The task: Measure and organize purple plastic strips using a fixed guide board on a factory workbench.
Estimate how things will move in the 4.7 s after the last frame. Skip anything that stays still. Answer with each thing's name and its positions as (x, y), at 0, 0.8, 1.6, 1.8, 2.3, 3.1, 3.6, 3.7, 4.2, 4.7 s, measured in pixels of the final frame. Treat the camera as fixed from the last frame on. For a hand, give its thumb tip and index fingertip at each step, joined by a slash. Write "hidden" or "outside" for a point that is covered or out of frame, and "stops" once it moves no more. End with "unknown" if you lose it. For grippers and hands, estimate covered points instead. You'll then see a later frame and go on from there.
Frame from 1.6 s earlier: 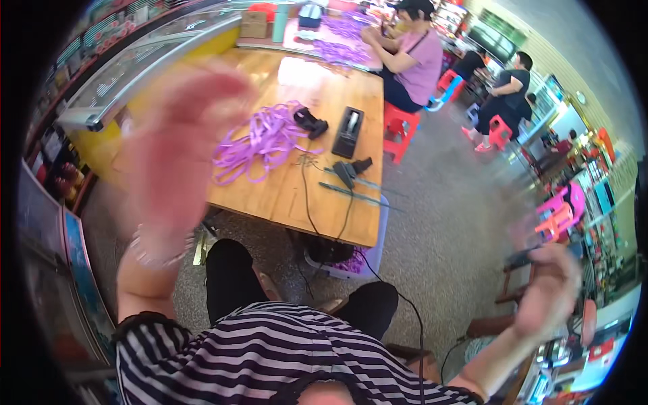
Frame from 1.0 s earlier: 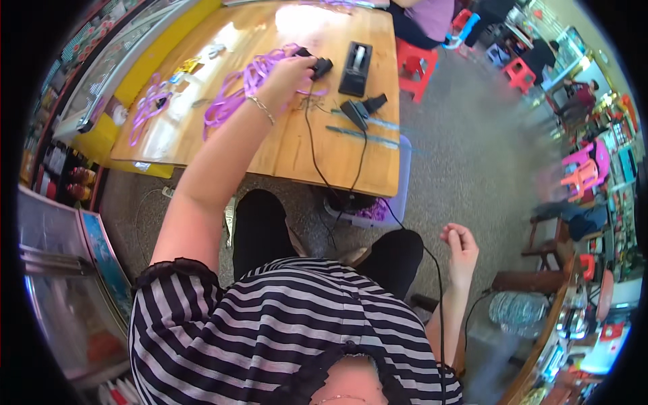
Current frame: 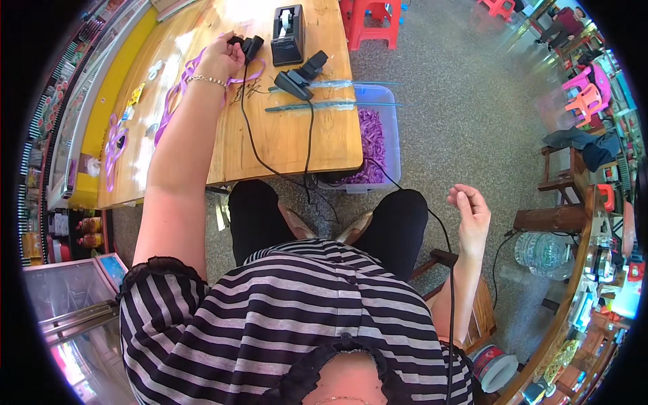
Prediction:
black wrist camera with strap: (248, 47) (551, 68) (150, 111) (185, 234) (322, 180) (437, 155) (413, 166) (408, 166) (418, 159) (432, 166)
right hand: (460, 194)/(456, 188) (539, 203)/(539, 185) (404, 177)/(391, 171) (351, 184)/(342, 178) (338, 178)/(330, 175) (466, 179)/(455, 169) (396, 255)/(394, 246) (394, 252)/(390, 240) (391, 247)/(397, 234) (429, 220)/(432, 199)

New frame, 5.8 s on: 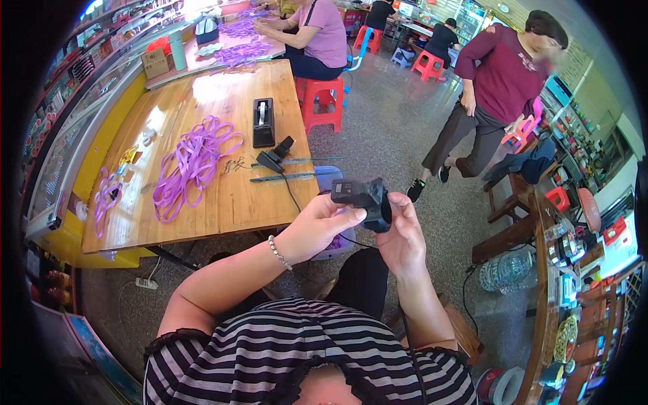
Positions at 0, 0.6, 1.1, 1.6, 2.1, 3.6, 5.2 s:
black wrist camera with strap: (362, 198) (369, 228) (356, 205) (373, 197) (376, 206) (385, 242) (378, 308)
left hand: (363, 213)/(372, 210) (367, 250)/(371, 240) (346, 224)/(358, 223) (368, 214)/(366, 196) (369, 215)/(369, 210) (350, 241)/(354, 224) (357, 291)/(375, 284)
right hand: (395, 221)/(394, 194) (377, 218)/(376, 200) (398, 203)/(394, 185) (402, 183)/(402, 165) (378, 192)/(376, 179) (336, 157)/(327, 155) (267, 359)/(273, 346)

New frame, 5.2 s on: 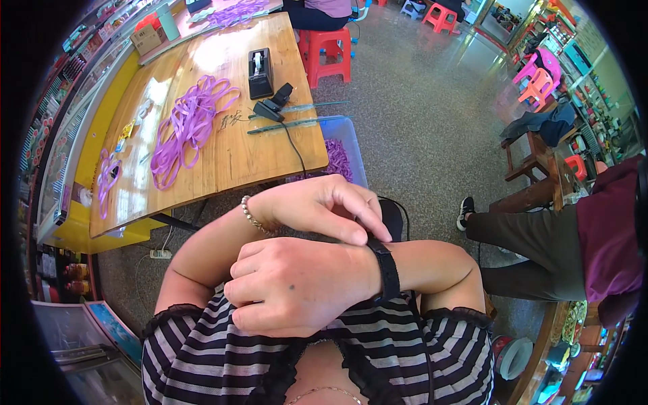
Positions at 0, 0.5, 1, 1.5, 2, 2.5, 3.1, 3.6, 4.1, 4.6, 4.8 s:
black wrist camera with strap: (385, 269) (386, 273) (396, 277) (391, 284) (373, 270) (361, 275) (365, 277) (359, 271) (363, 273) (371, 260) (370, 248)
left hand: (361, 250)/(383, 240) (372, 246)/(378, 240) (368, 254)/(391, 242) (369, 251)/(385, 247) (326, 193)/(350, 200) (359, 200)/(374, 212) (361, 268)/(400, 249) (338, 258)/(366, 249) (330, 248)/(333, 245) (352, 238)/(364, 237) (349, 222)/(368, 222)
right hand: (258, 330)/(263, 315) (262, 325)/(266, 310) (275, 334)/(275, 320) (270, 349)/(270, 338) (267, 350)/(276, 335) (258, 354)/(255, 337) (260, 354)/(258, 332) (263, 351)/(257, 333) (270, 355)/(262, 337) (275, 353)/(266, 334) (273, 334)/(263, 319)

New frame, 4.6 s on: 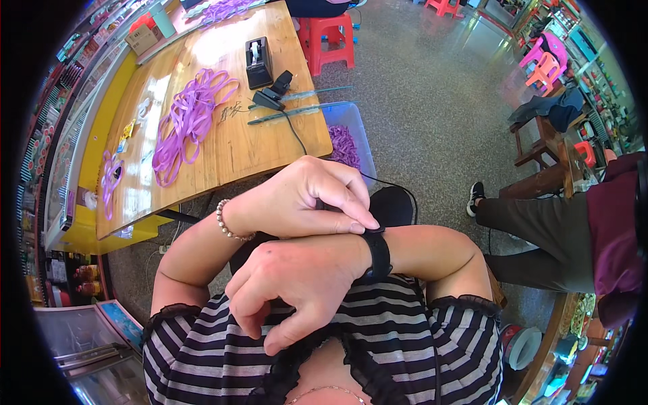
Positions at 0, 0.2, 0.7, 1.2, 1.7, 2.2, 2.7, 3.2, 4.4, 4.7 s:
black wrist camera with strap: (377, 255) (376, 243) (394, 173) (345, 109) (344, 128) (366, 164) (395, 175) (389, 198) (384, 203) (396, 202)
black wrist camera with strap: (271, 93) (271, 93) (271, 93) (271, 93) (273, 95) (281, 116) (309, 137) (304, 150) (286, 136) (288, 139)
left hand: (356, 232)/(368, 230) (352, 215)/(373, 214) (329, 344)/(379, 322) outside (220, 152)/(225, 136) (266, 114)/(282, 105) (292, 122)/(314, 126) (278, 157)/(285, 141) (265, 124)/(275, 118) (260, 124)/(267, 122)
right hand: (278, 354)/(267, 335) (274, 336)/(264, 320) (336, 96)/(329, 101) (289, 84)/(274, 72) (290, 85)/(284, 79) (299, 110)/(289, 97) (328, 99)/(315, 84) (315, 130)/(308, 111) (305, 135)/(297, 114) (312, 167)/(281, 127)

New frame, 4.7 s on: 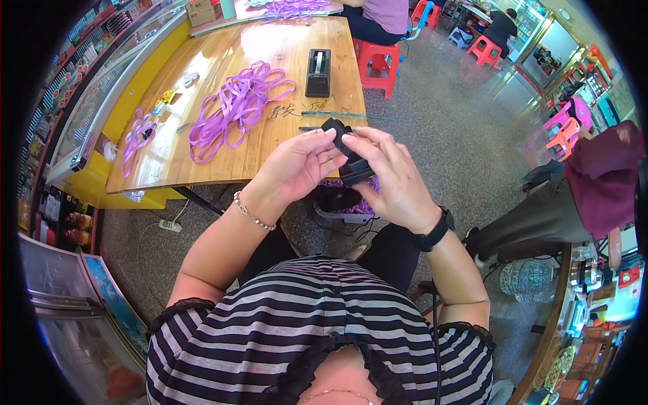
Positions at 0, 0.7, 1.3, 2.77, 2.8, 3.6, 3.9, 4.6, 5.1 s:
black wrist camera with strap: (430, 233) (416, 249) (411, 251) (399, 255) (398, 255) (397, 252) (391, 255) (401, 273) (400, 255)
black wrist camera with strap: (348, 154) (372, 150) (364, 144) (351, 162) (349, 163) (351, 133) (330, 154) (322, 170) (312, 192)
left hand: (325, 133)/(332, 133) (331, 161)/(343, 157) (329, 150)/(343, 119) (360, 138)/(361, 102) (363, 139)/(364, 106) (413, 105)/(376, 43) (396, 91)/(393, 74) (377, 159)/(374, 149) (362, 202)/(365, 193)
right hand: (362, 186)/(350, 142) (400, 165)/(385, 135) (404, 149)/(357, 138) (349, 176)/(364, 139) (346, 179)/(361, 140) (339, 183)/(356, 119) (326, 189)/(335, 148) (326, 199)/(324, 189) (315, 179)/(314, 160)

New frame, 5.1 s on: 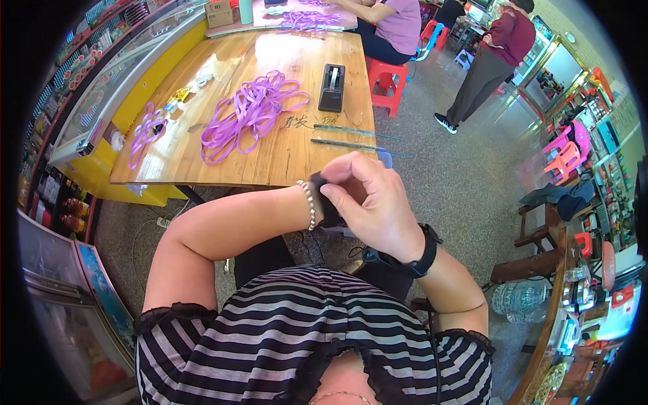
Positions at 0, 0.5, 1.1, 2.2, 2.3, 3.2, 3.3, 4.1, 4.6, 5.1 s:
black wrist camera with strap: (405, 263) (440, 243) (405, 261) (399, 258) (397, 260) hidden hidden (401, 261) (389, 256) (403, 240)
black wrist camera with strap: (327, 200) (316, 221) (347, 175) (331, 179) (332, 183) (343, 257) (342, 260) (316, 195) (316, 199) (300, 198)
left hand: (368, 215)/(371, 207) (392, 248)/(382, 245) (375, 91)/(386, 94) (379, 89)/(391, 97) (376, 91)/(389, 99) (439, 289)/(440, 283) (433, 298)/(435, 291) (354, 108)/(363, 115) (362, 123)/(365, 128) (334, 127)/(340, 132)
right hand: (330, 189)/(331, 171) (368, 196)/(350, 196) (351, 196)/(359, 166) (352, 189)/(357, 182) (350, 191)/(355, 184) (353, 214)/(343, 215) (351, 218)/(343, 221) (347, 211)/(344, 190) (327, 191)/(334, 188) (390, 156)/(378, 165)

